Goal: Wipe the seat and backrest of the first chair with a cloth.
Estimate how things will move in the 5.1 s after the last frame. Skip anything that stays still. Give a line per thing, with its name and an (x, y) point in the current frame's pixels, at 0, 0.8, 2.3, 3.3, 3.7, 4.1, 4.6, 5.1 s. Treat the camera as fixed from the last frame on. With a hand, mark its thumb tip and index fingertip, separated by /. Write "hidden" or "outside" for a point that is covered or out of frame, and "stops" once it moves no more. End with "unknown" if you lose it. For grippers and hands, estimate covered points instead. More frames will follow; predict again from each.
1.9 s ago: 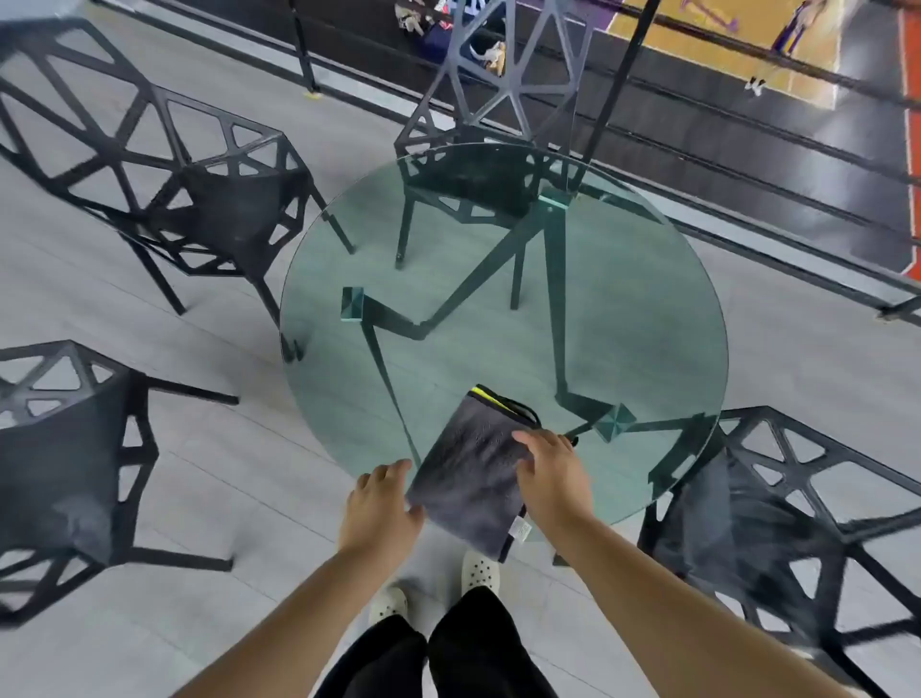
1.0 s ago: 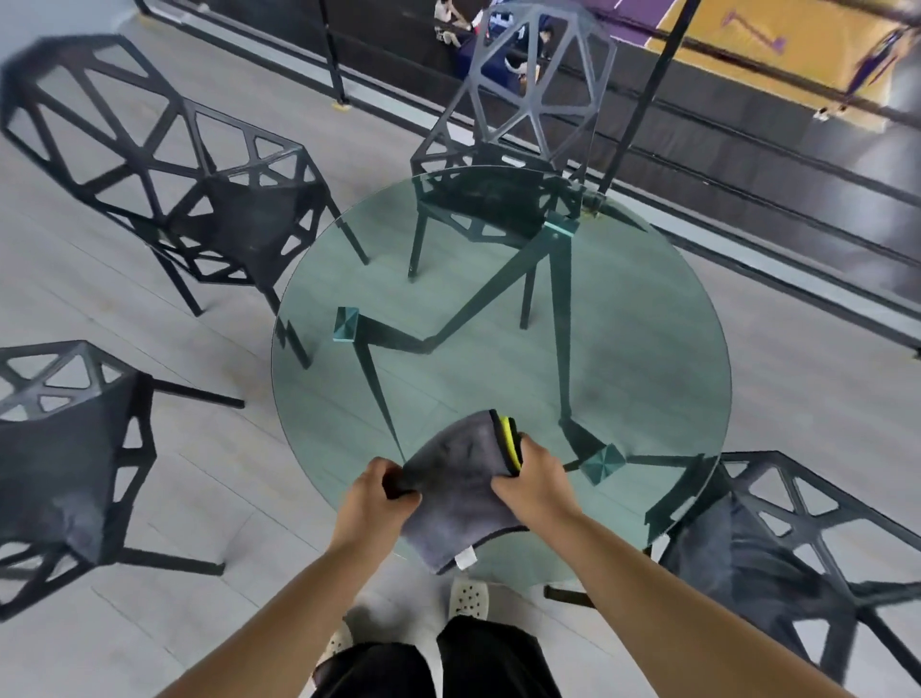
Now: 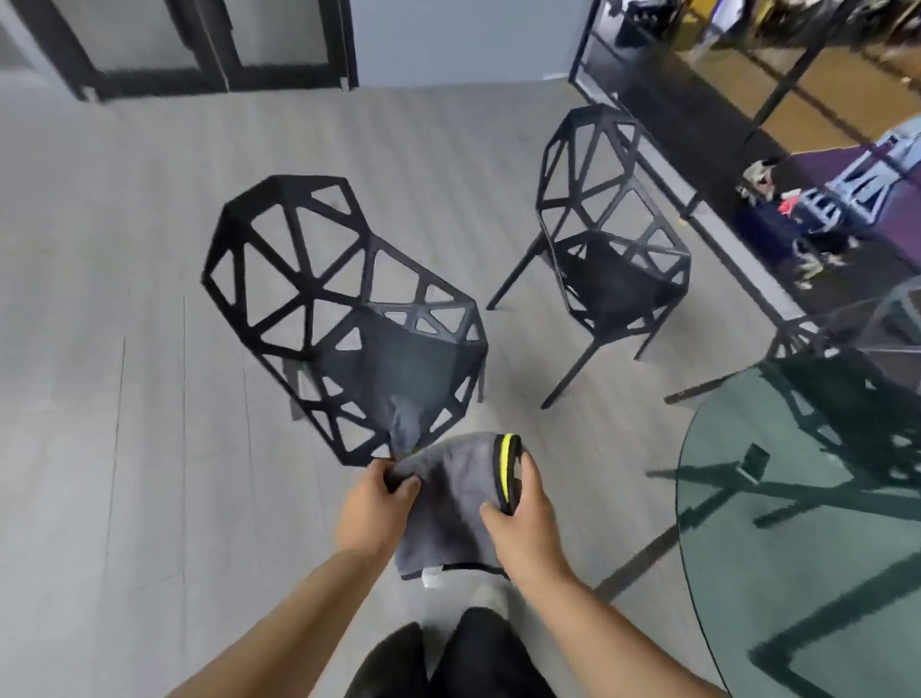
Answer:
gray and yellow cloth: (450, 501) (416, 424) (372, 412) (346, 423) (417, 370) (345, 426) (392, 405) (349, 446)
left hand: (411, 478)/(403, 474) (392, 418)/(391, 419) (316, 453)/(308, 446) (318, 452)/(307, 444) (319, 450)/(309, 443) (292, 447)/(269, 427) (288, 452)/(282, 434) (290, 454)/(282, 441)
right hand: (485, 504)/(517, 448) (436, 407)/(430, 375) (368, 443)/(345, 416) (345, 442)/(327, 431) (403, 376)/(398, 361) (330, 446)/(319, 431) (386, 426)/(379, 409) (337, 464)/(328, 457)

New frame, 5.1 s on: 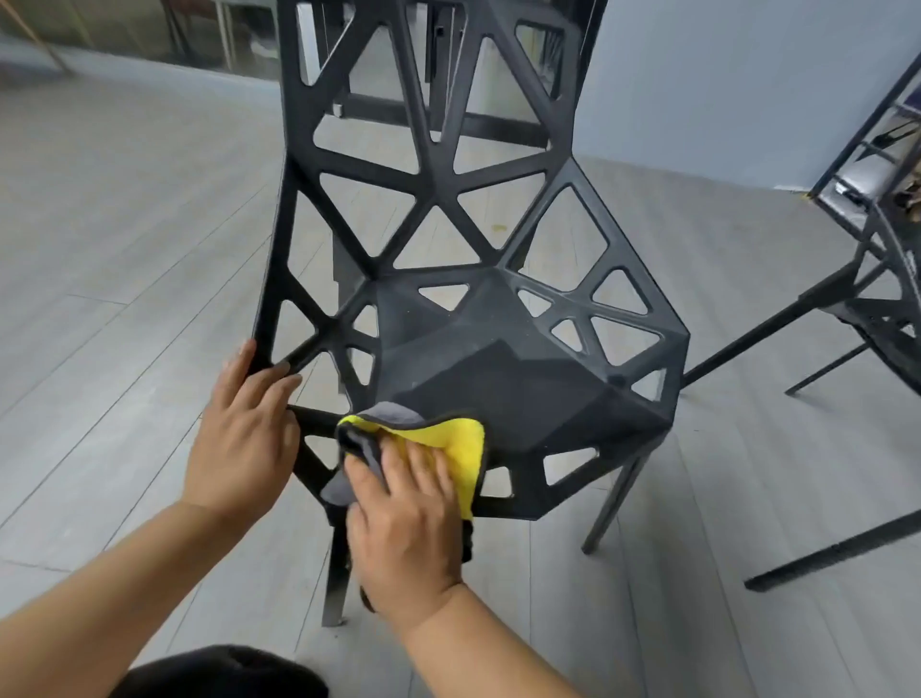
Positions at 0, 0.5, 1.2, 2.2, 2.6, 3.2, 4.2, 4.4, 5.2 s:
gray and yellow cloth: (410, 453) (646, 419) (532, 314) (457, 312) (388, 312) (482, 272) (410, 277) (382, 257) (353, 368)
left hand: (287, 409)/(291, 385) (471, 450)/(479, 417) (379, 434)/(390, 368) (351, 420)/(365, 362) (343, 378)/(340, 381) (384, 395)/(389, 342) (375, 385)/(379, 336) (374, 388)/(379, 340) (191, 310)/(181, 266)
right hand: (369, 480)/(358, 456) (616, 426)/(606, 393) (506, 321)/(513, 283) (432, 317)/(424, 301) (380, 330)/(355, 309) (468, 280)/(454, 266) (387, 272)/(380, 254) (365, 270)/(352, 232) (368, 401)/(316, 377)

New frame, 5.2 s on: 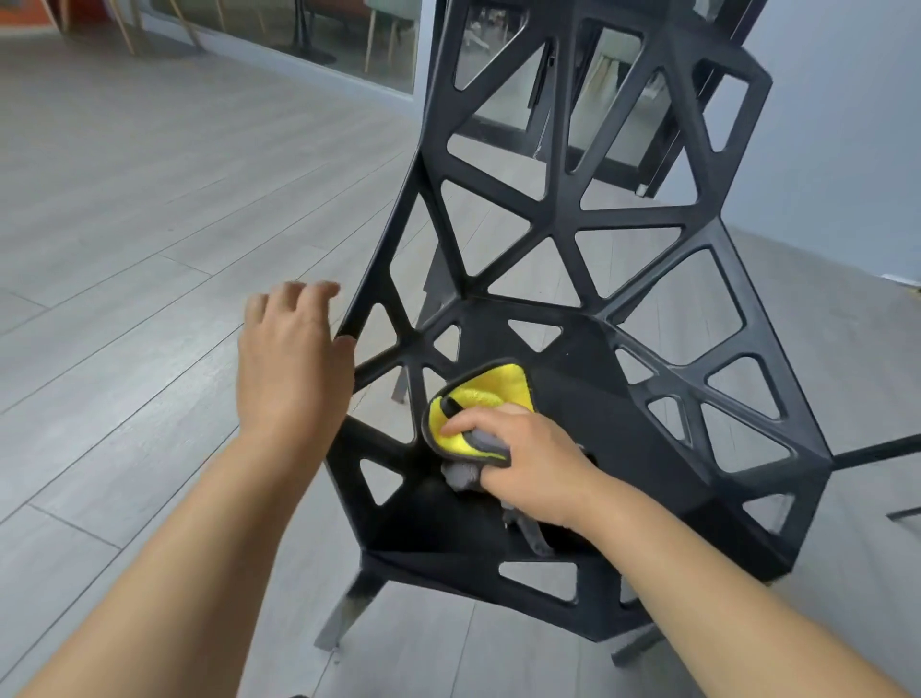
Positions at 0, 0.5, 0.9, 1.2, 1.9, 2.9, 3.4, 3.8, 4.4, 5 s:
gray and yellow cloth: (482, 427) (459, 350) (381, 379) (409, 361) (440, 477) (338, 367) (411, 356) (516, 415) (520, 419) (515, 446)
left hand: (329, 330)/(328, 279) (327, 329)/(349, 341) (338, 336)/(354, 350) (336, 343)/(345, 347) (325, 353)/(332, 351) (246, 320)/(275, 350) (273, 316)/(299, 354) (475, 401)/(465, 364) (554, 343)/(542, 347) (498, 330)/(525, 325)
right hand: (491, 469)/(440, 429) (436, 343)/(434, 317) (344, 411)/(340, 374) (408, 364)/(399, 330) (468, 534)/(407, 512) (320, 387)/(330, 334) (419, 365)/(415, 331) (537, 380)/(545, 348) (556, 421)/(575, 374) (615, 419)/(646, 390)

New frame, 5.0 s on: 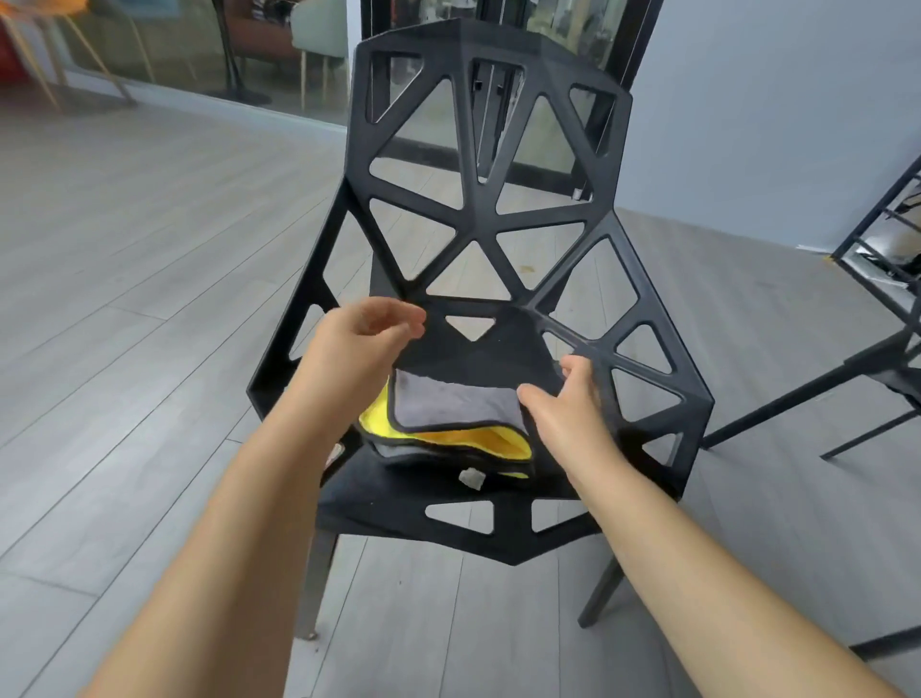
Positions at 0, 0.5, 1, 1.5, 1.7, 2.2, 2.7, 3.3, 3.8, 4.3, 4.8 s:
gray and yellow cloth: (449, 422) (408, 430) (442, 502) (600, 482) (548, 458) (447, 354) (434, 312) (476, 302) (489, 319) (415, 346) (433, 356)
left hand: (407, 318)/(429, 312) (266, 394)/(272, 374) (367, 389)/(366, 379) (415, 432)/(406, 417) (379, 399)/(377, 401) (374, 331)/(388, 328) (381, 306)/(390, 296) (338, 252)/(339, 260) (329, 264)/(333, 264) (345, 247)/(349, 255) (343, 260)/(343, 258)
right hand: (526, 385)/(553, 358) (363, 448)/(365, 397) (444, 559)/(403, 494) (603, 487)/(575, 431) (498, 460)/(501, 412) (407, 344)/(415, 316) (396, 307)/(411, 288) (490, 311)/(473, 276) (494, 323)/(480, 303) (442, 349)/(405, 331) (422, 371)/(405, 342)

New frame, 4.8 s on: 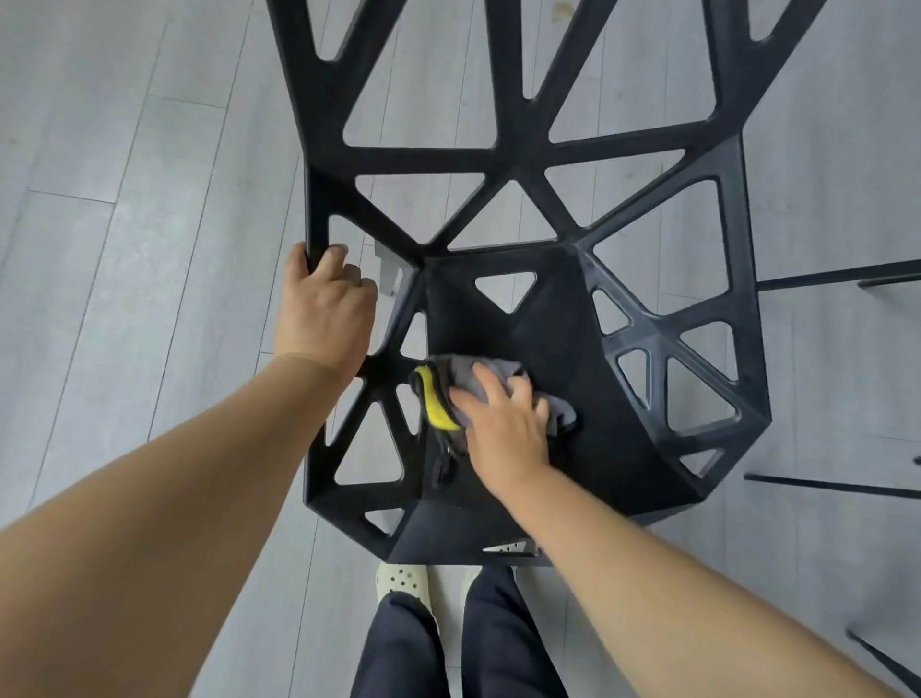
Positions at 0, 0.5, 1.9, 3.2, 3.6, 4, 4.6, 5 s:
gray and yellow cloth: (482, 403) (479, 523) (523, 475) (351, 473) (363, 444) (426, 290) (343, 498) (335, 234)
left hand: (356, 316)/(353, 301) (348, 316)/(346, 309) (342, 320)/(345, 306) (343, 301)/(361, 313) (343, 303)/(368, 313) (347, 294)/(369, 301) (327, 288)/(361, 260) outside
right hand: (473, 425)/(449, 384) (475, 566)/(447, 527) (539, 477)/(524, 462) (354, 497)/(356, 462) (365, 457)/(363, 423) (433, 291)/(438, 263) (362, 488)/(357, 457) (336, 225)/(363, 187)

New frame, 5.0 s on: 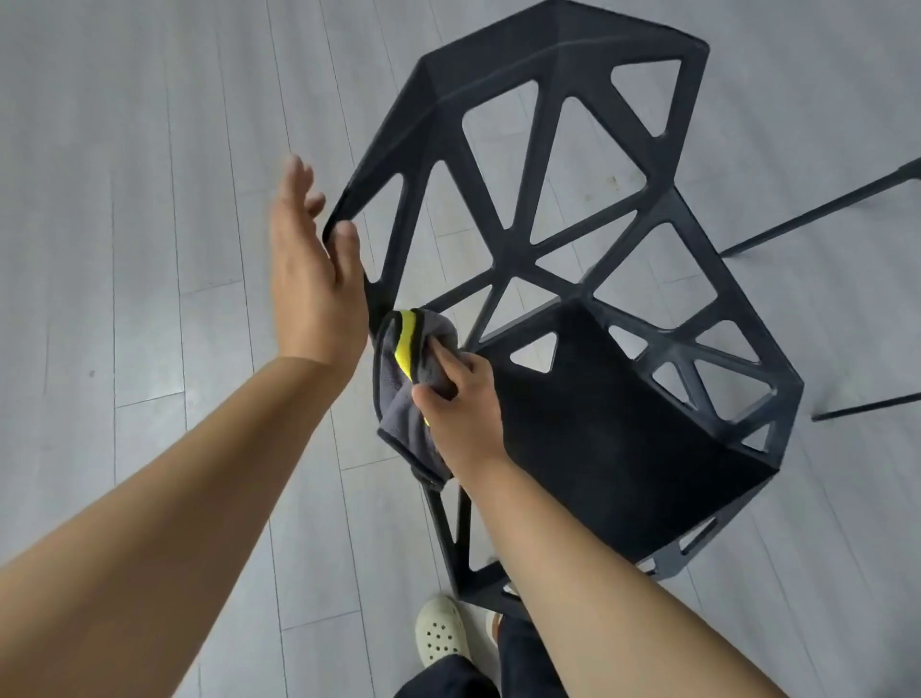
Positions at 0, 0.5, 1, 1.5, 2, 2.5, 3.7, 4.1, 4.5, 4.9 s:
gray and yellow cloth: (417, 389) (432, 381) (549, 271) (432, 301) (521, 215) (494, 73) (393, 176) (367, 196) (386, 272) (421, 277)
left hand: (337, 224)/(307, 165) (347, 184)/(351, 158) (348, 186)/(349, 167) (351, 187)/(348, 168) (353, 185)/(353, 170) (358, 180)/(354, 170) (284, 149)/(364, 175) (302, 134)/(386, 190) (333, 150)/(406, 196) (369, 67)/(414, 113)
right hand: (417, 383)/(423, 347) (434, 368)/(427, 355) (547, 271)/(581, 242) (409, 334)/(407, 315) (523, 221)/(524, 204) (499, 128)/(485, 86) (388, 167)/(420, 68) (349, 202)/(373, 154) (387, 265)/(415, 229) (423, 270)/(447, 226)

